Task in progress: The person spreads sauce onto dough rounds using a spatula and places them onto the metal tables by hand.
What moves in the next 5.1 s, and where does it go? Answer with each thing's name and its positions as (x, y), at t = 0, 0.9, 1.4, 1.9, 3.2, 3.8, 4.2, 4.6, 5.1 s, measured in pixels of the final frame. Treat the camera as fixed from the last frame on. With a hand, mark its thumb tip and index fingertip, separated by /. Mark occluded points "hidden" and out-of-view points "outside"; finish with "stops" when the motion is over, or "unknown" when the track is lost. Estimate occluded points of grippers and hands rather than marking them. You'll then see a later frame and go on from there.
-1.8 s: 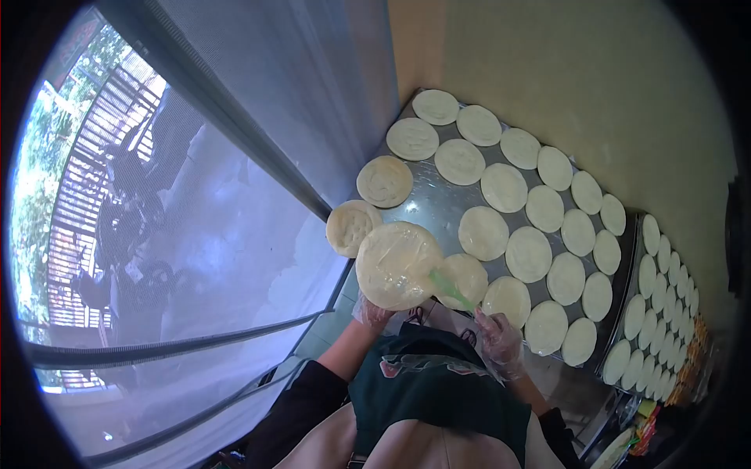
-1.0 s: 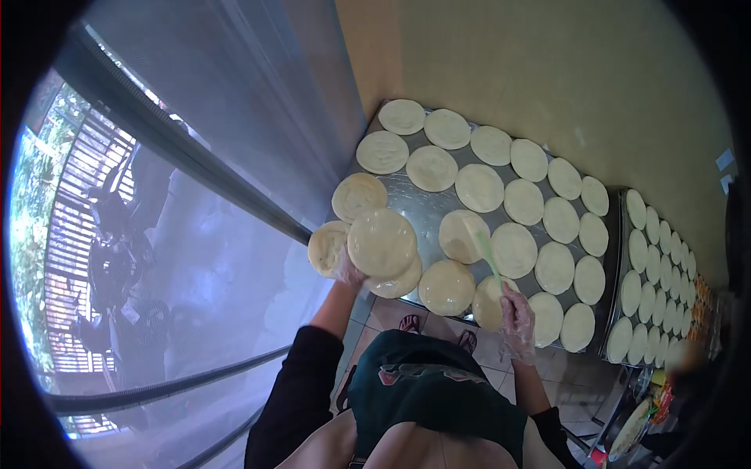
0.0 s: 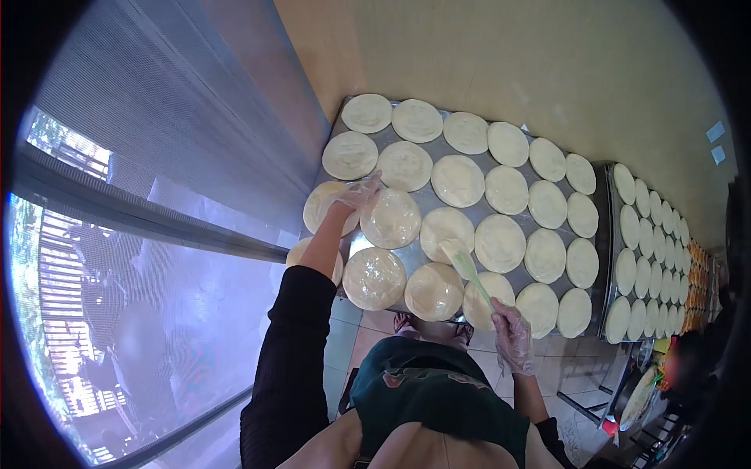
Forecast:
light green spatula: (467, 270) (544, 299) (631, 386) (625, 432) (624, 409) (631, 407) (641, 403) (650, 394) (647, 397)
pale dough round: (405, 166) (386, 157) (592, 263) (625, 402) (636, 393) (634, 392) (644, 389) (647, 388) (650, 382)
left hand: (379, 170)/(381, 187) (371, 143)/(373, 141) (582, 280)/(579, 255) (642, 381)/(634, 389) (639, 374)/(638, 385) (637, 374)/(638, 384) (650, 374)/(650, 380) (654, 374)/(654, 377) (654, 372)/(658, 369)
right hand: (496, 316)/(494, 301) (542, 343)/(546, 327) (616, 413)/(617, 397) (609, 451)/(617, 446) (624, 421)/(622, 418) (630, 421)/(628, 417) (634, 423)/(638, 416) (645, 412)/(647, 407) (643, 417)/(645, 411)

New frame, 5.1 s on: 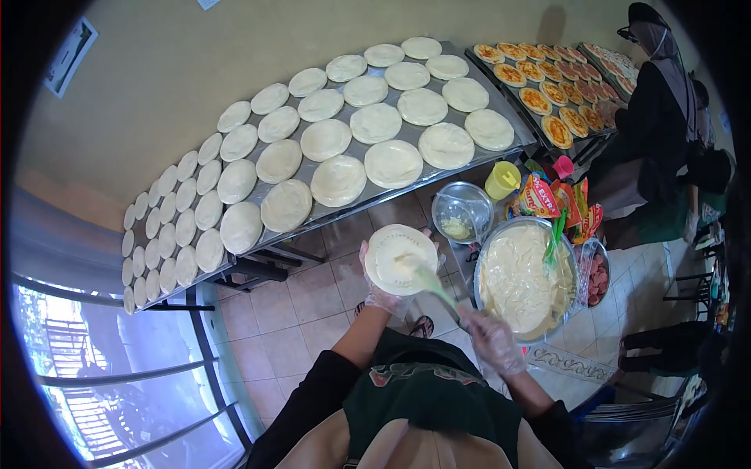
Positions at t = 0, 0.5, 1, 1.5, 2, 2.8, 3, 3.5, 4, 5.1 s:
light green spatula: (432, 285) (433, 284) (420, 253) (380, 278) (370, 240) (368, 250) (374, 232) (343, 227) (338, 267) (321, 278)
pale dough round: (400, 259) (384, 252) (381, 258) (383, 276) (374, 283) (351, 271) (343, 272) (339, 274) (322, 265) (304, 243)
left hand: (362, 241)/(413, 226) (342, 237)/(395, 217) (335, 241)/(388, 226) (357, 237)/(402, 240) (358, 250)/(393, 249) (335, 241)/(369, 236) (328, 245)/(366, 242) (324, 242)/(361, 243) (306, 238)/(341, 234) (285, 225)/(315, 211)
right hand: (472, 326)/(463, 311) (474, 324)/(459, 308) (461, 298)/(446, 280) (446, 296)/(420, 285) (434, 265)/(403, 251) (426, 280)/(396, 263) (425, 268)/(403, 248) (409, 257)/(376, 239) (401, 285)/(374, 267) (383, 302)/(355, 285)

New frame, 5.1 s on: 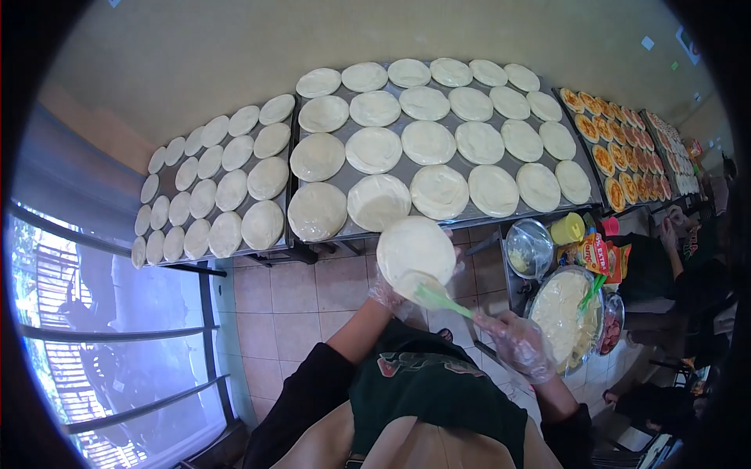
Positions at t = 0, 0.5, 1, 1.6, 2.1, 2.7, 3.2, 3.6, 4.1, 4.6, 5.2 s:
light green spatula: (439, 300) (448, 295) (440, 286) (464, 257) (426, 236) (416, 361) (388, 380) (292, 319) (175, 329) (148, 227) (178, 166)
pale dough round: (415, 256) (404, 246) (395, 245) (386, 244) (362, 246) (358, 303) (327, 337) (269, 353) (208, 361) (163, 300) (139, 197)
left hand: (399, 231)/(435, 225) (385, 231)/(410, 217) (369, 233)/(403, 213) (381, 234)/(392, 206) (324, 243)/(347, 221) (329, 321)/(342, 290) (300, 354)/(308, 331) (250, 371)/(250, 345) (192, 374)/(193, 354) (149, 313)/(151, 296) (132, 196)/(138, 189)
right hand: (496, 333)/(482, 316) (504, 326)/(490, 311) (498, 323)/(484, 308) (510, 302)/(492, 283) (476, 289)/(456, 272) (479, 371)/(465, 367) (454, 379)/(434, 377) (356, 328)/(325, 332) (206, 325)/(187, 328) (166, 232)/(160, 229) (176, 196)/(178, 186)

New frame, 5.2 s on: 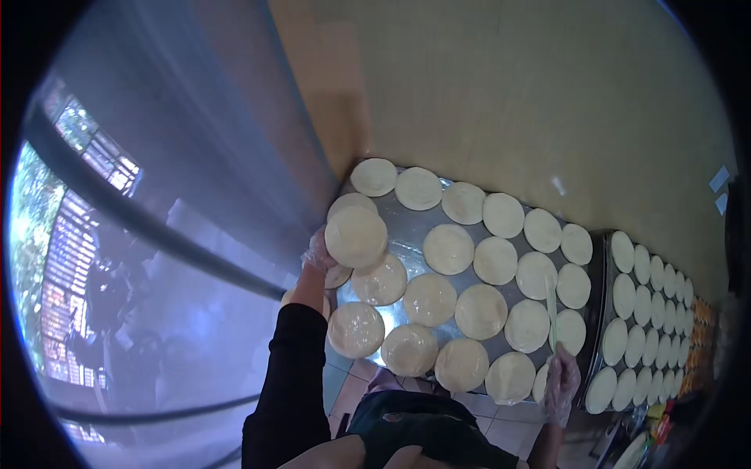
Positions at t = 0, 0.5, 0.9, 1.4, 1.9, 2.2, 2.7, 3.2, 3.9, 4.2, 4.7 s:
light green spatula: (552, 307) (515, 326) (513, 330) (515, 353) (591, 446) outside outside outside outside stops
pale dough round: (356, 236) (395, 225) (401, 231) (401, 231) (401, 231) (401, 231) hidden hidden hidden hidden hidden
pale dough round: (418, 189) (418, 189) (418, 189) (425, 187) (455, 199) (631, 386) outside (615, 460) stops
left hand: (333, 220)/(352, 217) (379, 193)/(394, 204) (397, 196)/(385, 194) (408, 191)/(412, 174) (424, 194)/(409, 200) (622, 384)/(624, 348) (626, 467)/outside (620, 451)/(615, 462) (618, 450)/(619, 456) stops
right hand: (554, 362)/(557, 348) (513, 377)/(520, 364) (508, 382)/(513, 372) (511, 399)/(519, 387) outside/(571, 461) outside outside outside outside outside outside

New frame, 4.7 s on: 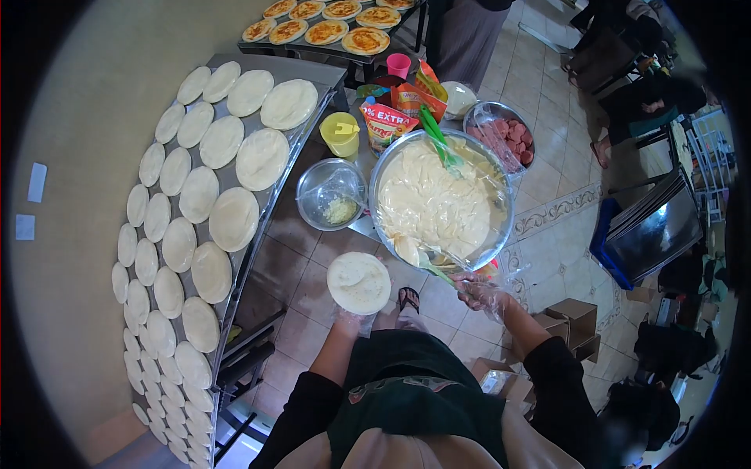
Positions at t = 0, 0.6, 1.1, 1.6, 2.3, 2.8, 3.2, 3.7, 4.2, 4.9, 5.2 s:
light green spatula: (427, 265) (424, 265) (402, 269) (413, 267) (439, 257) (435, 237) (378, 296) (375, 292) (396, 296) (389, 267) (381, 299)
pale dough round: (359, 283) (361, 281) (371, 259) (375, 273) (362, 276) hidden hidden hidden hidden (380, 307) (381, 308)
left hand: (339, 269)/(364, 255) (344, 269)/(363, 254) (354, 247)/(373, 232) (364, 262)/(386, 239) (360, 268)/(372, 238) unknown
right hand: (458, 284)/(451, 278) (456, 287)/(448, 281) (443, 310)/(439, 295) (458, 295)/(449, 281) (488, 299)/(474, 288) (486, 277)/(472, 261) (458, 299)/(433, 298) (458, 300)/(427, 296) (476, 309)/(444, 310) (463, 293)/(439, 284) (462, 310)/(438, 305)

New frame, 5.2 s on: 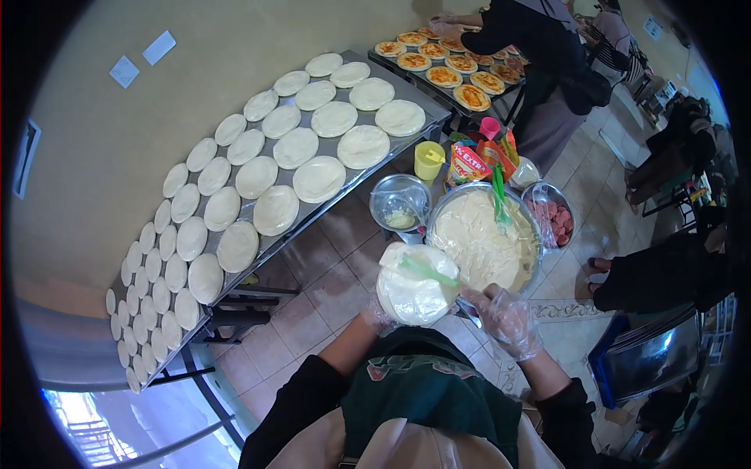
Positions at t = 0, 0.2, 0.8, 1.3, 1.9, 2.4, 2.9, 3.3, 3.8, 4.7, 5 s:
light green spatula: (426, 271) (454, 243) (419, 278) (433, 276) (451, 252) (439, 250) (397, 257) (352, 304) (278, 298) (160, 373) (154, 387)
pale dough round: (418, 285) (418, 279) (391, 238) (373, 237) (370, 243) (368, 254) (344, 271) (289, 281) (210, 326) hidden hidden
left hand: (407, 275)/(430, 259) (432, 288)/(441, 261) (375, 233)/(389, 215) (391, 246)/(377, 219) (401, 266)/(380, 233) (394, 274)/(371, 240) (366, 284)/(339, 248) (316, 306)/(286, 276) (213, 338)/(207, 313) unknown
right hand: (481, 306)/(467, 289) (496, 295)/(485, 270) (476, 316)/(459, 303) (483, 317)/(468, 300) (486, 302)/(480, 284) (478, 304)/(472, 283) (449, 297)/(436, 285) (412, 318)/(388, 316) (330, 323)/(302, 318) (182, 363)/(167, 367) (159, 364)/(152, 372)

